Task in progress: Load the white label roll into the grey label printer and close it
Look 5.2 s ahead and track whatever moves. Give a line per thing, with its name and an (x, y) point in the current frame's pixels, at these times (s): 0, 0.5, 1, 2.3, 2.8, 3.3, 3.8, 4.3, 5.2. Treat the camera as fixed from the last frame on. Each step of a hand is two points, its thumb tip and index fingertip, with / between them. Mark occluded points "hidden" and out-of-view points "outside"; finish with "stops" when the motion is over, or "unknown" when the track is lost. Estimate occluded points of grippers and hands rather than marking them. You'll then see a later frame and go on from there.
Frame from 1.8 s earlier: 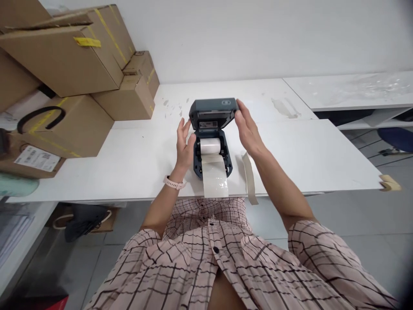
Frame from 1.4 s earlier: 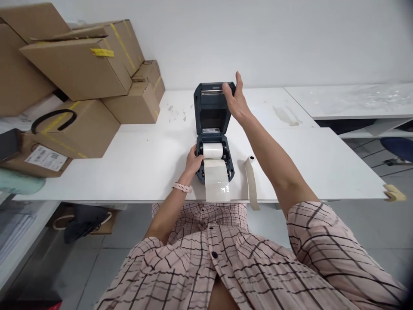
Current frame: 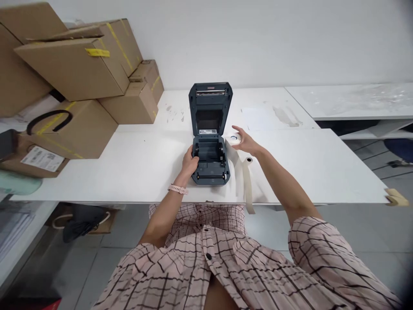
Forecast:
grey label printer: (210, 139) (211, 139) (211, 138) (210, 140) (210, 149) (211, 157) (210, 157) (210, 157) (210, 148)
small white paper roll with black core: (248, 161) (248, 161) (209, 152) (210, 157) stops
left hand: (198, 159)/(196, 144) (198, 160)/(197, 143) (199, 159)/(197, 144) (205, 156)/(198, 146) (185, 162)/(190, 158) (204, 164)/(197, 153) (204, 190)/(204, 196) (214, 188)/(207, 199) (188, 148)/(190, 136)
right hand: (229, 148)/(231, 127) (248, 168)/(245, 158) (210, 154)/(204, 149) (223, 148)/(220, 138) (238, 123)/(222, 113) (220, 167)/(232, 147) (222, 167)/(228, 149) (221, 168)/(223, 149) (240, 151)/(241, 129)

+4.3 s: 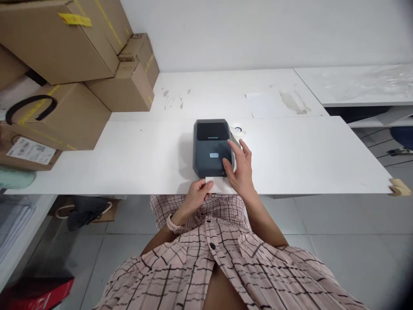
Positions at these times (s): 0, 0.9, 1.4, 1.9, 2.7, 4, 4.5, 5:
grey label printer: (213, 149) (213, 139) (211, 129) (211, 128) (211, 129) (212, 120) (213, 126) (211, 128)
wide white label roll: (237, 133) (237, 133) (237, 133) (237, 133) (237, 133) (210, 141) stops
small white paper roll with black core: (210, 148) (210, 148) (210, 148) (209, 148) (267, 157) hidden hidden (248, 147)
left hand: (217, 182)/(209, 193) (189, 140)/(190, 125) (205, 146)/(193, 130) (198, 150)/(190, 132) (196, 150)/(192, 133) (198, 150)/(193, 133) (198, 146)/(193, 133) (197, 146)/(195, 133)
right hand: (224, 161)/(227, 141) (247, 142)/(249, 117) (218, 112)/(217, 92) (210, 148)/(207, 148) (265, 163)/(267, 155) (207, 154)/(203, 139) (204, 153)/(200, 138) (203, 182)/(201, 162)

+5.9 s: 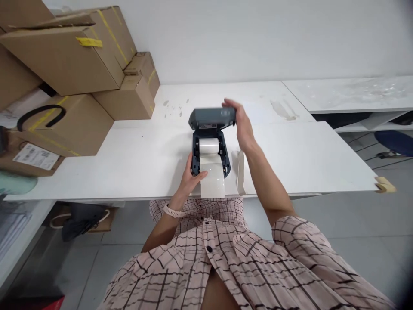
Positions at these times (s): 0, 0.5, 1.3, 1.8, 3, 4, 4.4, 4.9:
grey label printer: (211, 138) (211, 151) (212, 152) (210, 150) (211, 151) (210, 130) (211, 127) (210, 134)
wide white label roll: (209, 146) hidden hidden hidden hidden (208, 145) (208, 146) (236, 124)
left hand: (205, 169)/(191, 153) (204, 159)/(196, 149) (215, 183)/(209, 192) (204, 183)/(198, 197) (188, 168)/(190, 156) (196, 152)/(197, 147) stops

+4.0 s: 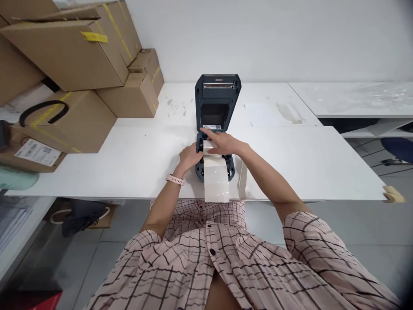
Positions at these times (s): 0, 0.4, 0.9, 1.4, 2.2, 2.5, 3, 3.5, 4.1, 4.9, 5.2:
grey label printer: (215, 131) (215, 128) (214, 135) (214, 134) (214, 133) (214, 134) (214, 134) (213, 136) (215, 154) stops
wide white label roll: (212, 147) (213, 148) (242, 126) (237, 132) stops
small white paper roll with black core: (250, 153) (250, 153) (250, 153) (250, 153) (211, 151) (211, 153) (213, 152) (213, 153) hidden hidden hidden
left hand: (200, 154)/(200, 148) (200, 154)/(201, 147) (199, 154)/(202, 147) (199, 154)/(201, 146) (201, 154)/(202, 145) (203, 152)/(200, 144) (207, 150)/(202, 142) (207, 149)/(201, 142) (191, 151)/(198, 149) (217, 187)/(214, 198) (222, 187)/(217, 198)
right hand: (208, 151)/(200, 128) (215, 158)/(200, 130) (240, 133)/(241, 107) (248, 141)/(250, 125) (209, 153)/(205, 147) (214, 160)/(206, 158) (219, 175)/(209, 171) (243, 99)/(242, 84) (226, 160)/(224, 148) (226, 164)/(215, 158) (225, 167)/(214, 165)

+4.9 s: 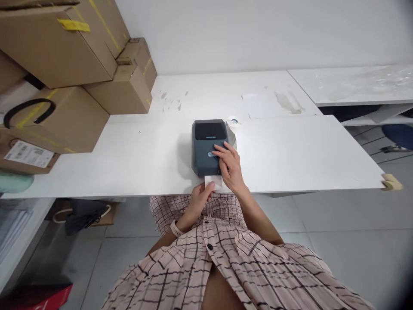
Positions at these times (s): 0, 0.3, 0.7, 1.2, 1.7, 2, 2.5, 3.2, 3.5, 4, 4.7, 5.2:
grey label printer: (210, 148) (210, 148) (211, 148) (210, 147) (213, 142) (210, 131) (210, 126) (210, 130) (210, 129) (210, 129) (210, 123) (210, 128)
wide white label roll: (233, 124) (233, 124) (233, 124) (233, 124) (233, 124) (233, 124) (233, 124) (233, 124) (233, 124) (235, 124) (210, 140) (209, 143)
small white paper roll with black core: hidden hidden hidden hidden (210, 148) (210, 148) (209, 146) (271, 157) (248, 148) stops
left hand: (214, 182)/(212, 193) (219, 182)/(214, 193) (217, 184)/(213, 193) (193, 169)/(191, 159) (189, 153)/(188, 137) (202, 145)/(192, 135) (201, 149)/(189, 131) (197, 150)/(192, 133) (197, 150)/(191, 133) (197, 150)/(193, 132) stops
right hand: (222, 158)/(211, 153) (221, 162)/(210, 160) (219, 163)/(208, 160) (211, 169)/(208, 156) (230, 156)/(243, 131) (230, 108)/(241, 79) (209, 146)/(207, 149) (271, 162)/(265, 152) (249, 154)/(248, 146) (234, 136)/(231, 123) (211, 150)/(206, 137) (207, 161)/(201, 154)

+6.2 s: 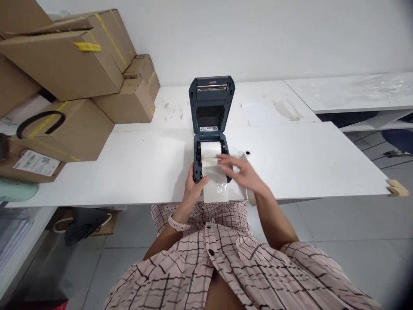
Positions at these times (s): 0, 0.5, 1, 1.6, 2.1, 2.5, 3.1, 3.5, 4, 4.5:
grey label printer: (211, 137) (212, 140) (213, 155) (213, 156) (213, 156) (213, 154) (214, 156) (213, 155) (216, 150) (211, 139)
left hand: (208, 173)/(196, 160) (209, 176)/(196, 161) (200, 169)/(190, 158) (205, 171)/(198, 161) (215, 187)/(215, 191) (215, 189)/(211, 194) (202, 173)/(192, 160) (192, 172)/(191, 160) (184, 163)/(186, 147) (200, 149)/(194, 134)
right hand: (221, 167)/(215, 164) (238, 81)/(221, 87) (226, 170)/(222, 163) (226, 168)/(232, 153) (225, 168)/(230, 153) (223, 172)/(222, 156) (224, 175)/(231, 156) (234, 174)/(233, 159) (247, 159)/(237, 143) (224, 96)/(233, 74)

